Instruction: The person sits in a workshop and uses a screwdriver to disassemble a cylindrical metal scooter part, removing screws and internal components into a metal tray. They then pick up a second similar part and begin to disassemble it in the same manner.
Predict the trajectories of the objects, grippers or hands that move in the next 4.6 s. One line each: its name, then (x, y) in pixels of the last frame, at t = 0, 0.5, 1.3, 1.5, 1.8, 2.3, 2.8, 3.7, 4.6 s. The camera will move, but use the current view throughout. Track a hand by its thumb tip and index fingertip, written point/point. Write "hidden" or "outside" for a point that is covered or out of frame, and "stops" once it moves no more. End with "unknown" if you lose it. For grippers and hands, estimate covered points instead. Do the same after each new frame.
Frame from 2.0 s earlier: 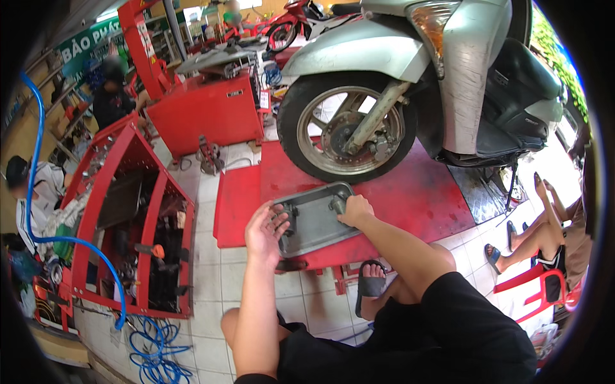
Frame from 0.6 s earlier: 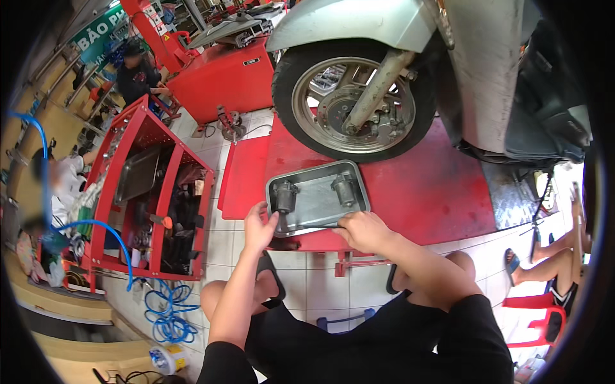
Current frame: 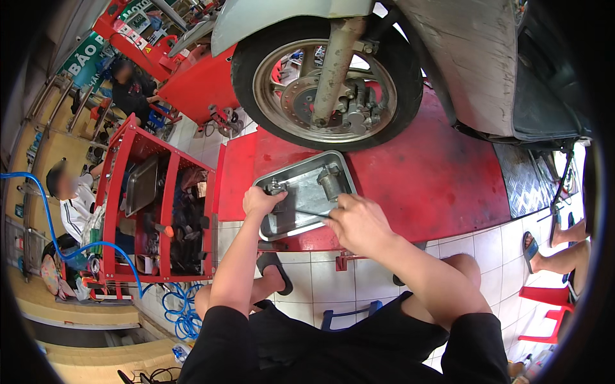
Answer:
cylindrical metal starter motor: (275, 193) (284, 213) (260, 210) (257, 209) (259, 210) (263, 212) stops
long black screwdriver shaft: (327, 217) (326, 196) (286, 221) (316, 213) (297, 227) (297, 233) (296, 234) (296, 236) (297, 227)
left hand: (283, 197)/(266, 197) (271, 203)/(290, 200) (245, 187)/(267, 192) (240, 188)/(263, 193) (243, 188)/(267, 193) (253, 187)/(270, 195) (252, 188)/(269, 195) (250, 190)/(271, 193) (247, 194)/(263, 192)
right hand: (329, 221)/(339, 219) (322, 218)/(310, 187) (314, 238)/(280, 210) (315, 216)/(309, 207) (304, 229)/(294, 231) (303, 237)/(292, 243) (302, 236)/(288, 242) (301, 235)/(288, 246) (306, 236)/(306, 237)

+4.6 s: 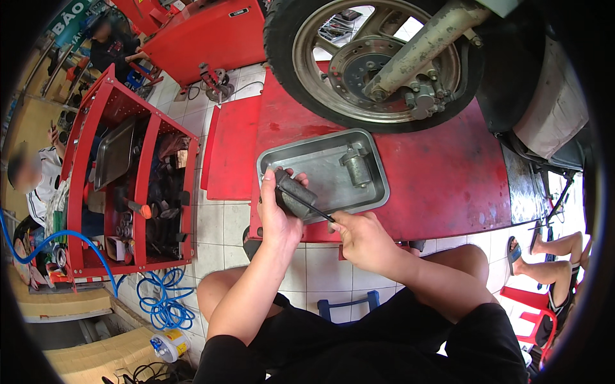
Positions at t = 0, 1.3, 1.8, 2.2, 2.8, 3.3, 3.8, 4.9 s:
cylindrical metal starter motor: (294, 195) (300, 206) (298, 206) (298, 207) (300, 207) (292, 204) (293, 205) (300, 208)
long black screwdriver shaft: (325, 216) (327, 239) (328, 239) (331, 238) (329, 239) (327, 237) (326, 234) (330, 241)
left hand: (265, 170)/(281, 168) (288, 171)/(299, 185) (285, 171)/(296, 185) (286, 172)/(297, 186) (289, 173)/(297, 186) (275, 170)/(289, 184) (276, 170)/(290, 185) (290, 174)/(297, 186)
right hand: (337, 227)/(335, 229) (325, 259)/(324, 250) (326, 256)/(319, 245) (325, 252)/(322, 245) (324, 247)/(327, 247) (325, 242)/(327, 248) (324, 240)/(326, 247) (326, 252)/(319, 237)

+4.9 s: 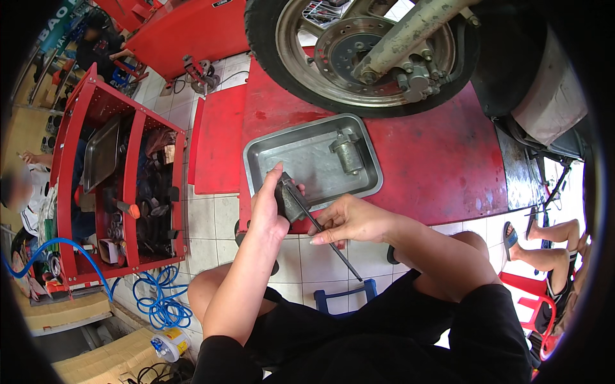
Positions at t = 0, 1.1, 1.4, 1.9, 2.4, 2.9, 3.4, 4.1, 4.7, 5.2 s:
cylindrical metal starter motor: (290, 199) (288, 198) (288, 198) (289, 197) (286, 196) (284, 197) (278, 195) (270, 196) (247, 193) (256, 192)
long black screwdriver shaft: (323, 231) (318, 233) (324, 230) (326, 231) (313, 227) (319, 227) (320, 226) (317, 228) (337, 223) (352, 184)
left hand: (278, 163)/(286, 175) (276, 163)/(284, 176) (275, 162)/(284, 177) (274, 162)/(283, 176) (270, 162)/(280, 176) (270, 162)/(278, 176) (259, 161)/(268, 173) (249, 165)/(264, 170) (255, 167)/(257, 176) (235, 158)/(250, 171)
right hand: (319, 244)/(311, 227) (316, 244)/(309, 238) (318, 245)/(314, 235) (312, 243)/(310, 230) (315, 236)/(301, 226) (312, 235)/(306, 224) (313, 239)/(309, 220) (301, 226)/(300, 225) (325, 222)/(327, 217) (346, 192)/(344, 187)

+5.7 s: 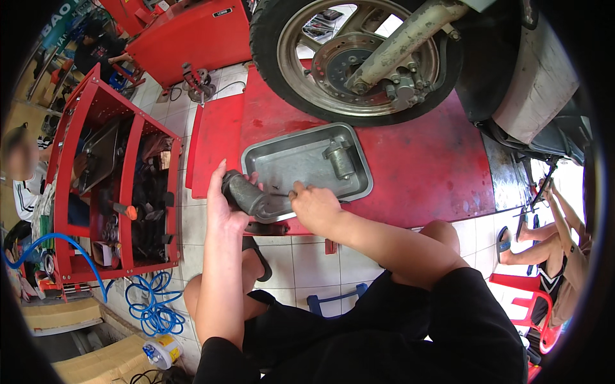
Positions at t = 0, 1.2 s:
cylindrical metal starter motor: (245, 194) (229, 193)
long black screwdriver shaft: (306, 198) (284, 166)
left hand: (220, 160)/(235, 173) (212, 165)/(223, 164)
right hand: (304, 207)/(300, 200) (299, 176)/(292, 165)

